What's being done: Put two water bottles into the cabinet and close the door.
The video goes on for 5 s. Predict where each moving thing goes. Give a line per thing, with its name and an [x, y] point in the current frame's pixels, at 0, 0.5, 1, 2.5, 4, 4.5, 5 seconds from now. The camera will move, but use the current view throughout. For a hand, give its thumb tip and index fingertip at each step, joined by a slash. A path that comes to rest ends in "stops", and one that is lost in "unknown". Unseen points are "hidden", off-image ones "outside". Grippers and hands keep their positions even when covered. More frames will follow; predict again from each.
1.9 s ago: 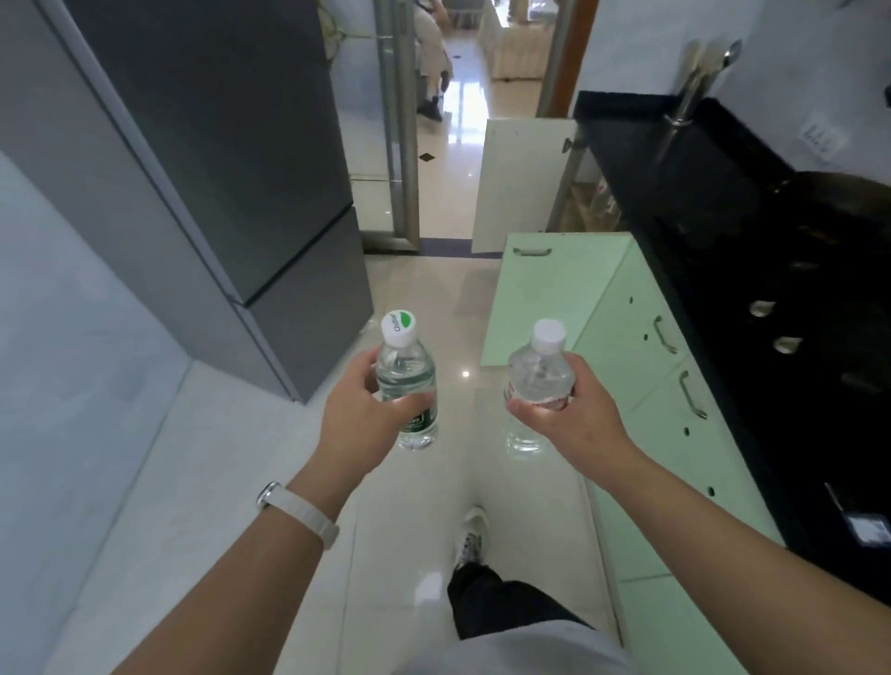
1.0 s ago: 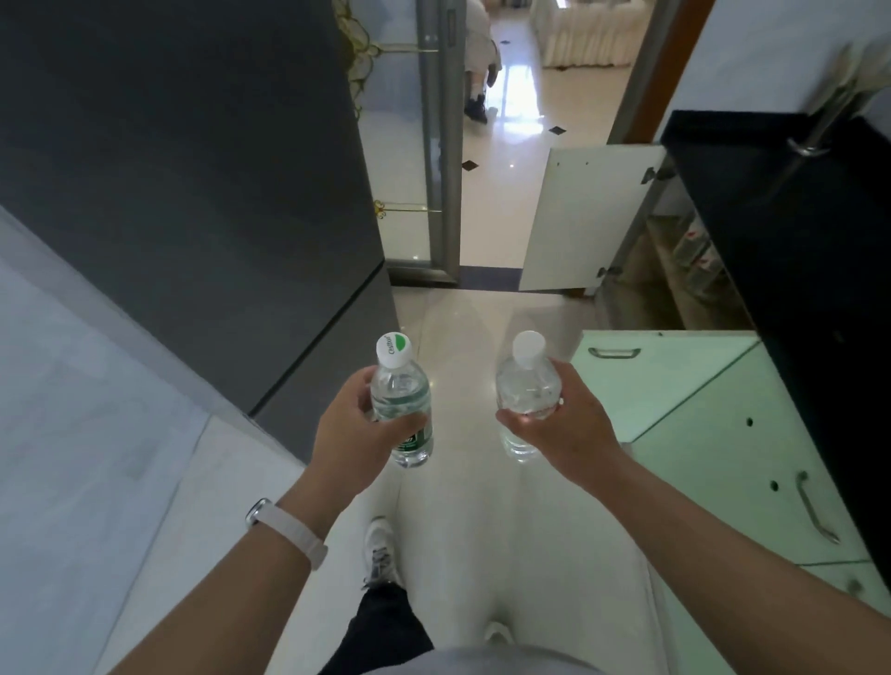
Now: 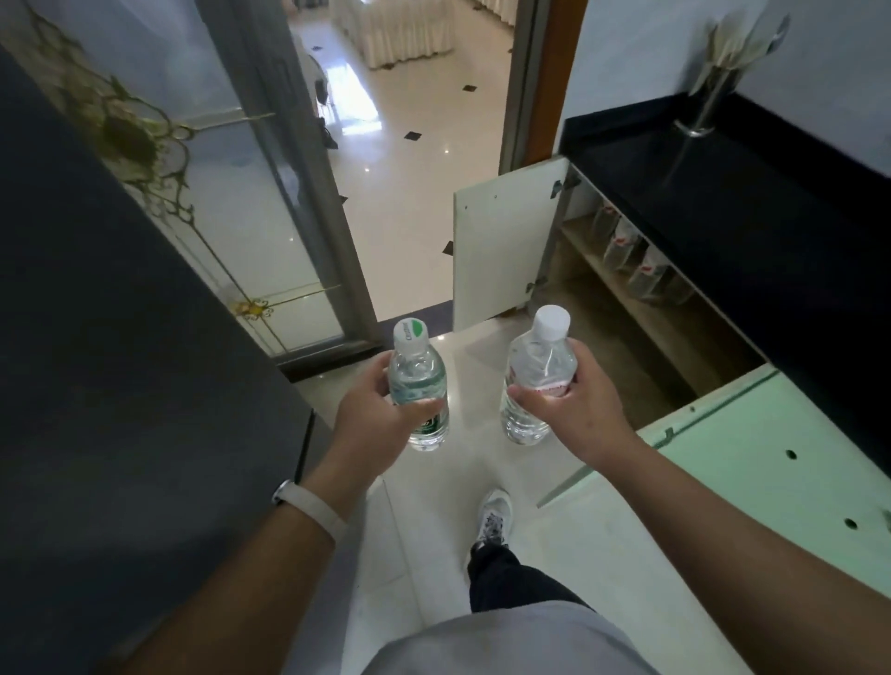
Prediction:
water bottle with dark green label: [419, 387] [532, 226] [632, 216] [629, 223] [642, 325] [688, 310] [703, 315]
water bottle with red and white label: [537, 379] [629, 236] [718, 240] [679, 257] [662, 356] [701, 338] [719, 339]
left hand: [443, 404]/[418, 358] [537, 257]/[518, 223] [626, 245]/[621, 217] [619, 249]/[635, 233] [643, 335]/[661, 323] [697, 316]/[713, 302] [714, 321]/[726, 307]
right hand: [509, 392]/[537, 349] [599, 260]/[623, 233] [683, 248]/[721, 243] [656, 270]/[697, 279] [659, 351]/[685, 362] [700, 327]/[724, 335] [719, 331]/[735, 335]

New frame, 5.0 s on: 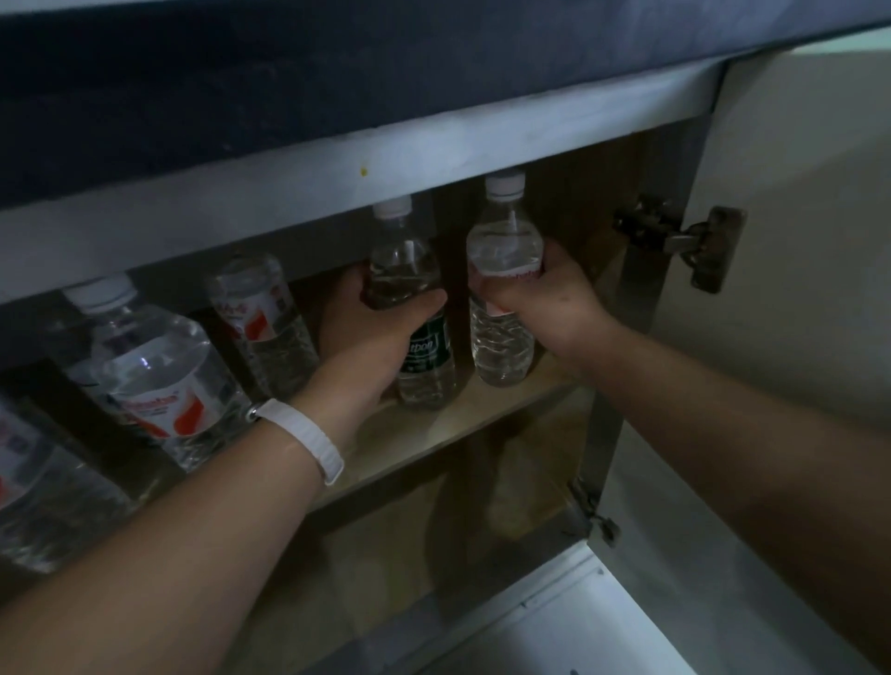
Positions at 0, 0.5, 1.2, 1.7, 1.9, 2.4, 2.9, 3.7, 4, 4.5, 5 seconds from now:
water bottle with dark green label: [412, 309] [414, 305] [437, 264] [440, 263] [440, 266] stops
water bottle with red and white label: [504, 283] [497, 285] [504, 251] [505, 246] [501, 250] stops
water bottle with red and white label: [262, 320] [262, 320] [262, 320] [262, 320] [262, 320] [262, 320] [258, 310] [312, 294] [363, 282] stops
water bottle with red and white label: [164, 390] [164, 390] [164, 390] [164, 390] [164, 390] [164, 390] [176, 394] [216, 353] [262, 314] [287, 308] [285, 311]
left hand: [441, 288]/[399, 263] [457, 378]/[411, 331] [468, 327]/[424, 296] [473, 325]/[425, 293] [475, 326]/[424, 292] [360, 440]/[319, 409] [249, 440]/[139, 409] [272, 397]/[199, 370] [310, 350]/[250, 336] [341, 348]/[258, 331] [329, 355]/[264, 335]
right hand: [471, 282]/[495, 250] [470, 345]/[504, 293] [483, 309]/[514, 265] [485, 307]/[513, 265] [480, 313]/[517, 269] [426, 368]/[443, 333] [264, 382]/[284, 326] [281, 348]/[323, 310] [335, 336]/[372, 290] [350, 345]/[381, 300] [345, 369]/[382, 305]

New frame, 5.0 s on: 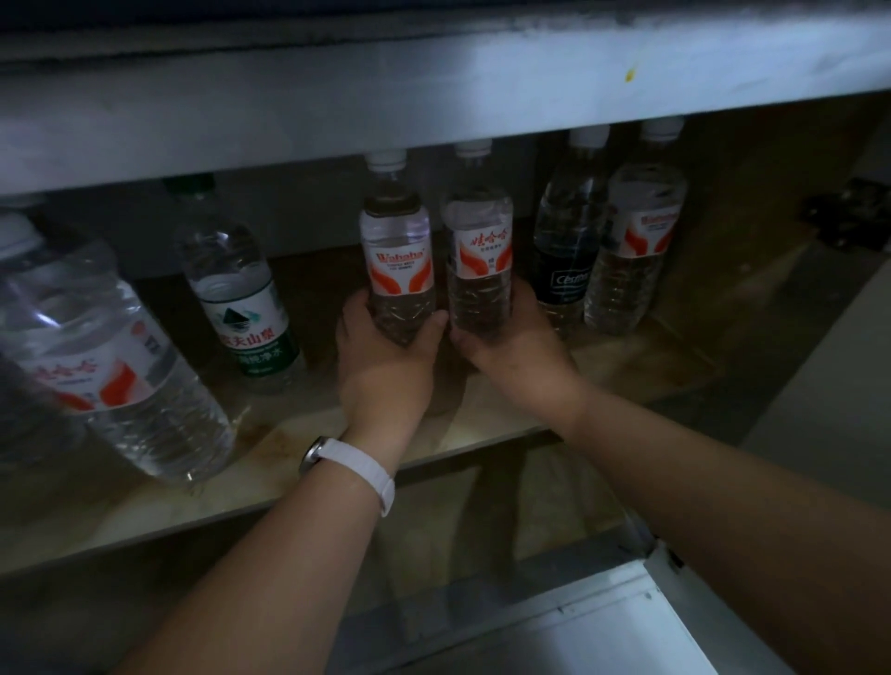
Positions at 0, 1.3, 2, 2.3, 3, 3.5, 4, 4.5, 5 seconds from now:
water bottle with green cap: [237, 296] [246, 291] [316, 279] stops
water bottle with red and white label: [109, 369] [119, 342] [200, 284] stops
water bottle with red and white label: [62, 294] [62, 294] [62, 294] [62, 294] [62, 294] [103, 303] [98, 303] [64, 307] [63, 314]
left hand: [437, 314]/[373, 283] [194, 395]/[125, 364] [253, 324]/[191, 299] [256, 330]/[195, 300] [25, 425]/outside [15, 385]/outside [43, 374]/outside [39, 375]/outside [184, 501]/[178, 444]
right hand: [450, 331]/[494, 272] [227, 350]/[277, 311] [295, 341]/[333, 302] [293, 345]/[335, 303] [133, 409]/[148, 327] [93, 398]/[146, 328] [94, 387]/[155, 335] [68, 403]/[131, 340] [251, 466]/[269, 408]

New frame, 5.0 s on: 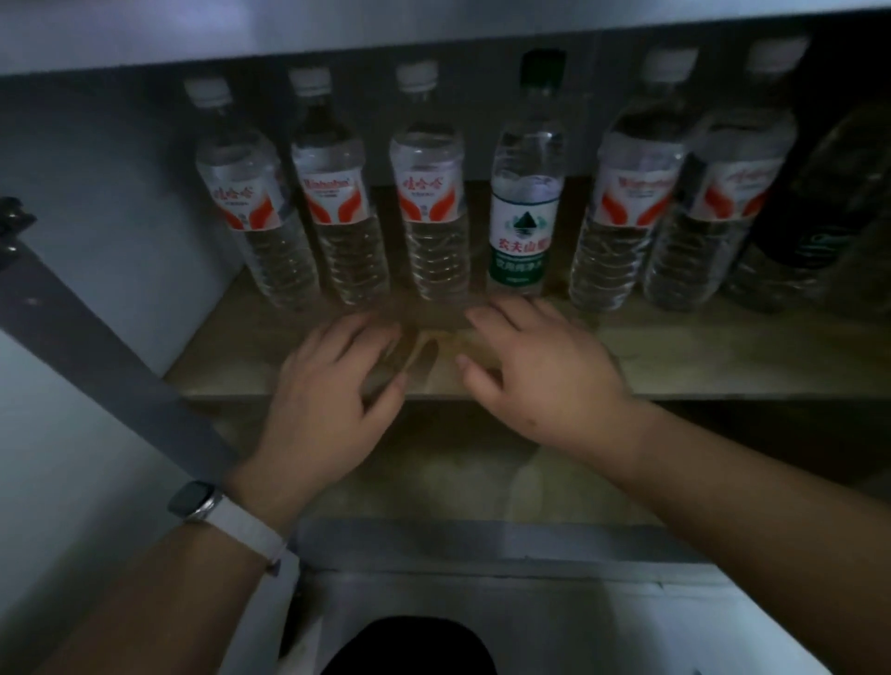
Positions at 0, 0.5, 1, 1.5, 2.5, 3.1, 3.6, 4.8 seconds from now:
pale green cabinet door: [84, 459] [84, 459] [84, 459] [84, 459] outside [32, 598] [127, 452] hidden
left hand: [399, 375]/[393, 327] [544, 450]/[534, 380] unknown
right hand: [463, 358]/[472, 313] [672, 418]/[666, 385] unknown

